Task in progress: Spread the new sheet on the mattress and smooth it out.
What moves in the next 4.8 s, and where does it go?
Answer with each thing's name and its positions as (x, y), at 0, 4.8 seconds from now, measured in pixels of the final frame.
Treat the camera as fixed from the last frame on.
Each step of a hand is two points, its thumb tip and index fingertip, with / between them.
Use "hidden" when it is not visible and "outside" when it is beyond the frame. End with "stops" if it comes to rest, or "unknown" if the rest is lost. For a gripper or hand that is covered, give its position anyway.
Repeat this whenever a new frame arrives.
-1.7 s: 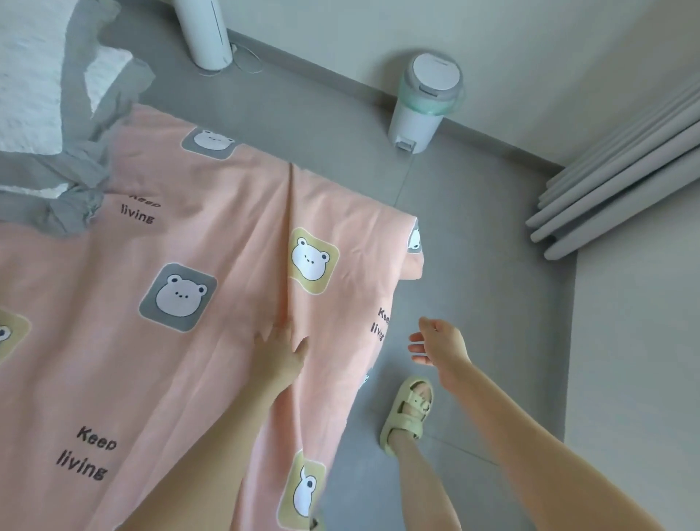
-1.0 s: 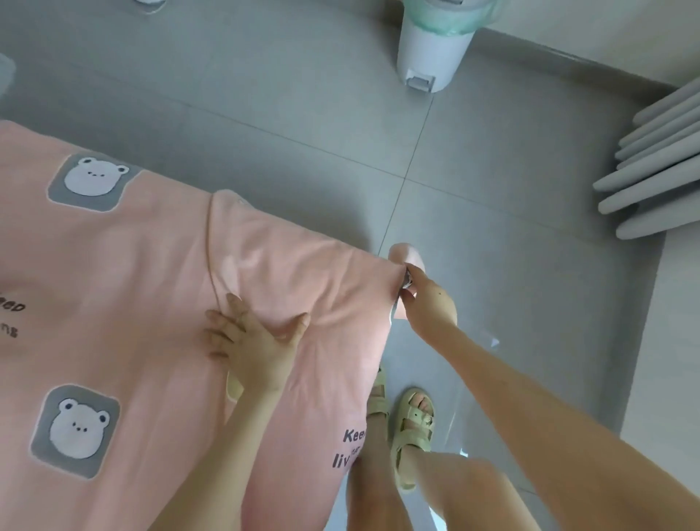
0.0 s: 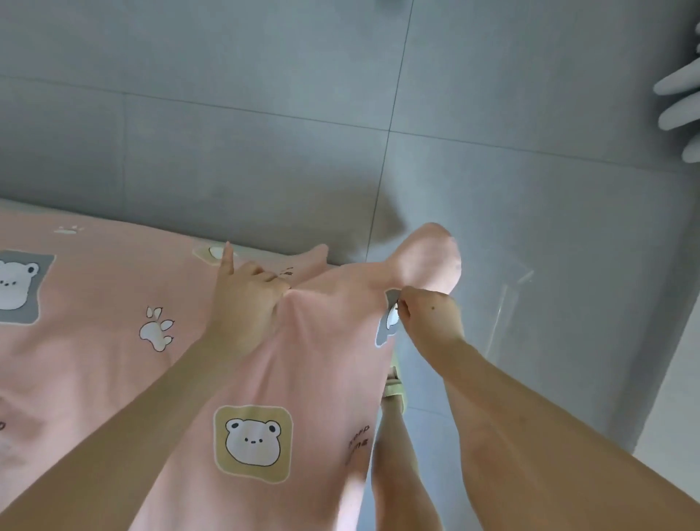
pink bear-print bed sheet: (208, 383) (171, 456)
left hand: (256, 300)/(273, 298) (295, 295)/(280, 336)
right hand: (409, 313)/(412, 311) (338, 344)/(318, 317)

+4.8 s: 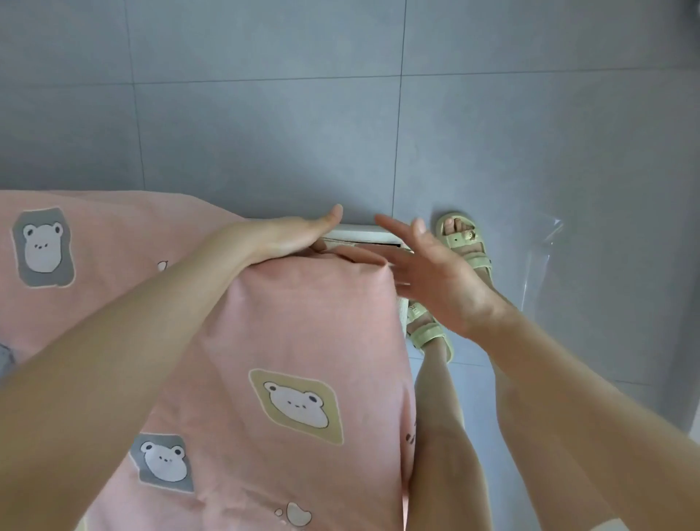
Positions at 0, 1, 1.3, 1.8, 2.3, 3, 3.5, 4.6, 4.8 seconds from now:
pink bear-print bed sheet: (241, 372) (162, 365) outside stops
left hand: (341, 208)/(328, 263) (367, 230)/(356, 230) (212, 227)/(223, 240) outside outside outside outside outside outside
right hand: (402, 227)/(371, 220) (394, 217)/(391, 230) (347, 149)/(353, 173) outside unknown

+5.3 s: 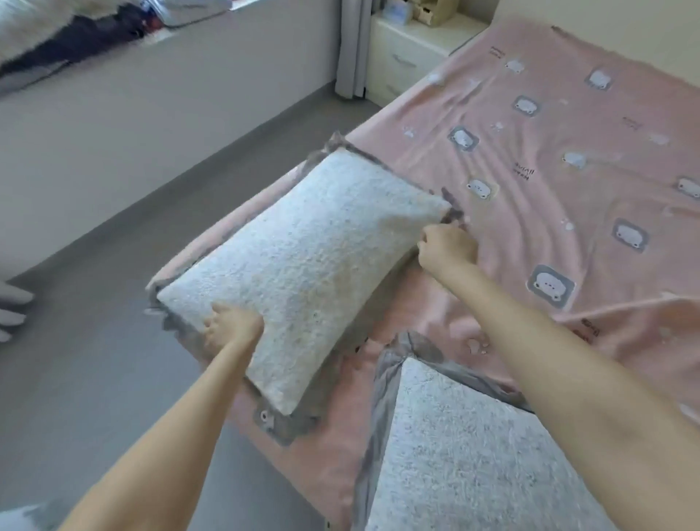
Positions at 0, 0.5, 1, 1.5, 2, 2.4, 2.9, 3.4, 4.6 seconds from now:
pink bear-print bed sheet: (525, 219) (525, 219) (525, 219) (525, 219) (525, 219) (525, 219) (525, 219) (525, 219) outside
white pillow with gray ruffle: (470, 460) outside (542, 530) outside (393, 307) (327, 278) (327, 278) hidden hidden
left hand: (241, 311)/(216, 311) (443, 425)/(393, 416) (448, 426)/(396, 429) (483, 418)/(431, 422) (238, 270)/(187, 298) (351, 298)/(322, 273) outside/(693, 509) outside outside
right hand: (428, 239)/(427, 242) (584, 493)/(641, 506) outside outside (551, 189)/(541, 202) (516, 349)/(502, 334) outside outside outside

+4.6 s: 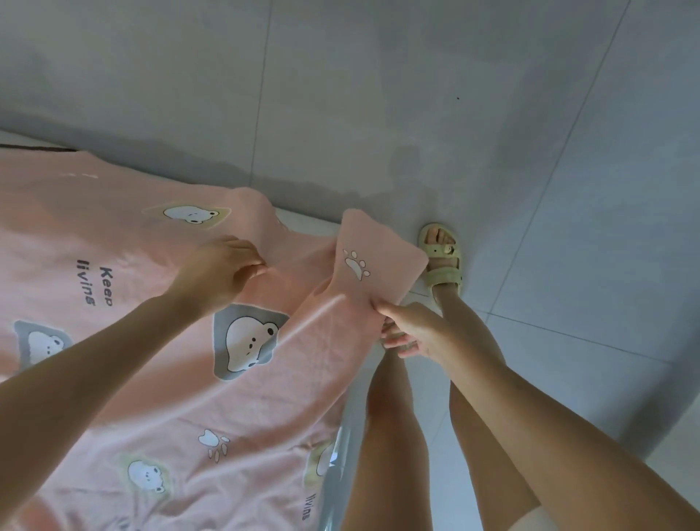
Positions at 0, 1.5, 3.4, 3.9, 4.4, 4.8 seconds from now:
pink bear-print bed sheet: (186, 361) (169, 416) hidden hidden (192, 380) (192, 373)
left hand: (264, 263)/(261, 273) (293, 262)/(286, 251) unknown
right hand: (371, 303)/(380, 326) (377, 313)/(374, 313) unknown

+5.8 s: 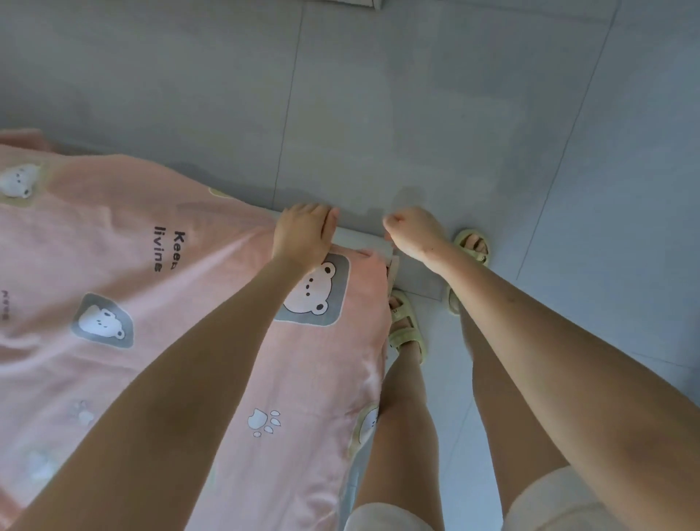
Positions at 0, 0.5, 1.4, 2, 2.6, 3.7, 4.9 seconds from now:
pink bear-print bed sheet: (186, 317) (133, 377) (133, 377) (133, 377) (133, 377) outside outside
left hand: (332, 208)/(320, 232) (46, 267)/(74, 268) outside outside outside outside outside
right hand: (390, 217)/(393, 241) (124, 18)/(173, 63) outside outside outside outside outside

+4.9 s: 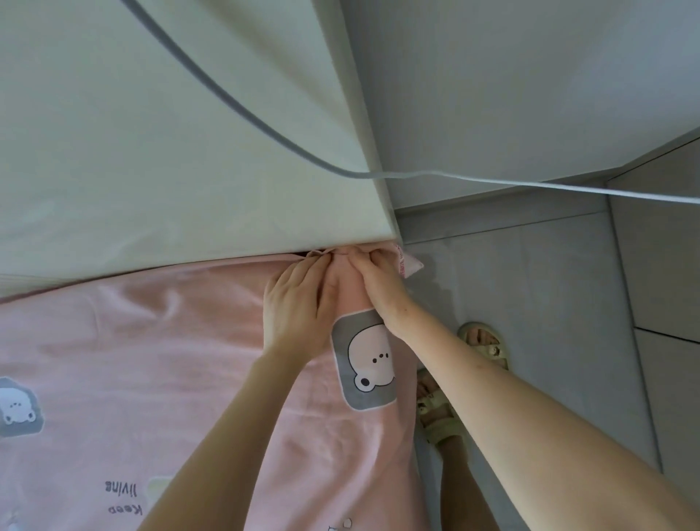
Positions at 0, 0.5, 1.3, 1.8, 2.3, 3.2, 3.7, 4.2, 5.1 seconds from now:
pink bear-print bed sheet: (197, 383) (170, 390) (119, 502) (143, 481) (135, 468) (153, 491) (217, 440) (271, 401) (182, 463)
left hand: (332, 274)/(329, 260) (307, 274)/(318, 251) (193, 280)/(242, 310) (260, 268)/(212, 296) (260, 269)/(231, 285) (281, 254)/(287, 310) (326, 229)/(331, 264) (314, 250)/(306, 270) (283, 380)/(294, 365)
right hand: (348, 244)/(345, 246) (341, 234)/(317, 246) (252, 307)/(239, 290) (349, 268)/(356, 264) (254, 289)/(252, 296) (364, 414)/(349, 360) (372, 273)/(312, 305) (387, 270)/(330, 297) (434, 373)/(406, 380)

